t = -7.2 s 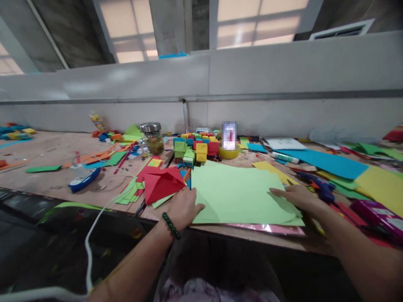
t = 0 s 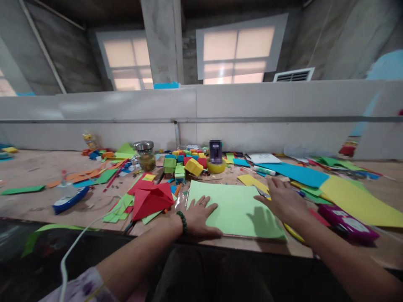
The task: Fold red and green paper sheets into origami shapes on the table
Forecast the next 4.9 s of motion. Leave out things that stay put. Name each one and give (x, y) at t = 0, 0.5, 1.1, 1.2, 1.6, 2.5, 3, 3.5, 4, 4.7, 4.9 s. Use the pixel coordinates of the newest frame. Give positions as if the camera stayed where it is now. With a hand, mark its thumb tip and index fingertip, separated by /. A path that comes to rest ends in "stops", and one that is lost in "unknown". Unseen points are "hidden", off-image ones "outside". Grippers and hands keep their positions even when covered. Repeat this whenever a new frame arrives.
red folded origami paper: (152, 199) (152, 199) (154, 195) (153, 196) (147, 191) (277, 164) (259, 185) (241, 206) (239, 219) hidden hidden
stack of light green paper sheets: (233, 209) (230, 209) (230, 209) (230, 209) (230, 209) (230, 209) (227, 202) (208, 139) (218, 196) (224, 205) (225, 204)
left hand: (224, 236)/(219, 204) (224, 233)/(218, 201) (153, 196)/(142, 184) (149, 190)/(141, 188) (138, 186)/(136, 183) (222, 217)/(216, 188) (224, 223)/(219, 223) (202, 181)/(206, 176) (214, 210)/(221, 201) (224, 226)/(224, 217) (230, 213)/(228, 201)
right hand: (252, 194)/(257, 180) (241, 210)/(239, 198) (187, 191)/(189, 200) (171, 185)/(174, 189) (161, 183)/(164, 182) (278, 167)/(271, 164) unknown

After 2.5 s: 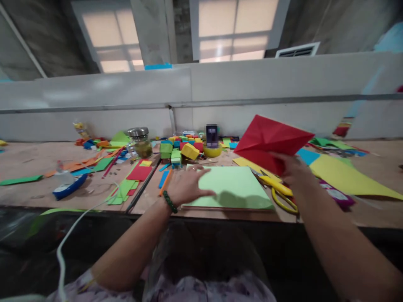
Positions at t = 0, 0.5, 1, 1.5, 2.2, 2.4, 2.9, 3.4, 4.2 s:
red folded origami paper: (271, 143) (252, 165) (236, 184) (233, 196) hidden hidden hidden hidden hidden
stack of light green paper sheets: (227, 186) (222, 182) (202, 120) (214, 177) (219, 185) stops
left hand: (217, 194)/(211, 170) (219, 200)/(215, 201) (197, 162)/(202, 158) (210, 189)/(216, 181) (219, 203)/(219, 196) (225, 191)/(223, 181) (225, 196)/(222, 180) (227, 201)/(224, 179) (224, 182)/(224, 172)

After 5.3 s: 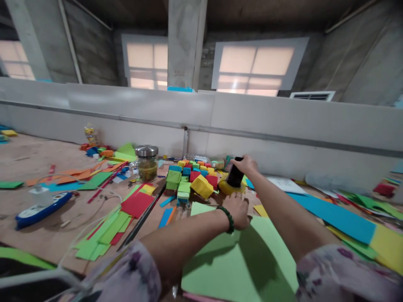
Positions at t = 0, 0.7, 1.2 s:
black smartphone: (236, 172) (236, 171) (252, 144)
left hand: (252, 220)/(245, 206) (249, 215)/(241, 195) unknown
right hand: (231, 161)/(239, 162) (230, 159)/(237, 160) (245, 127)/(259, 126)

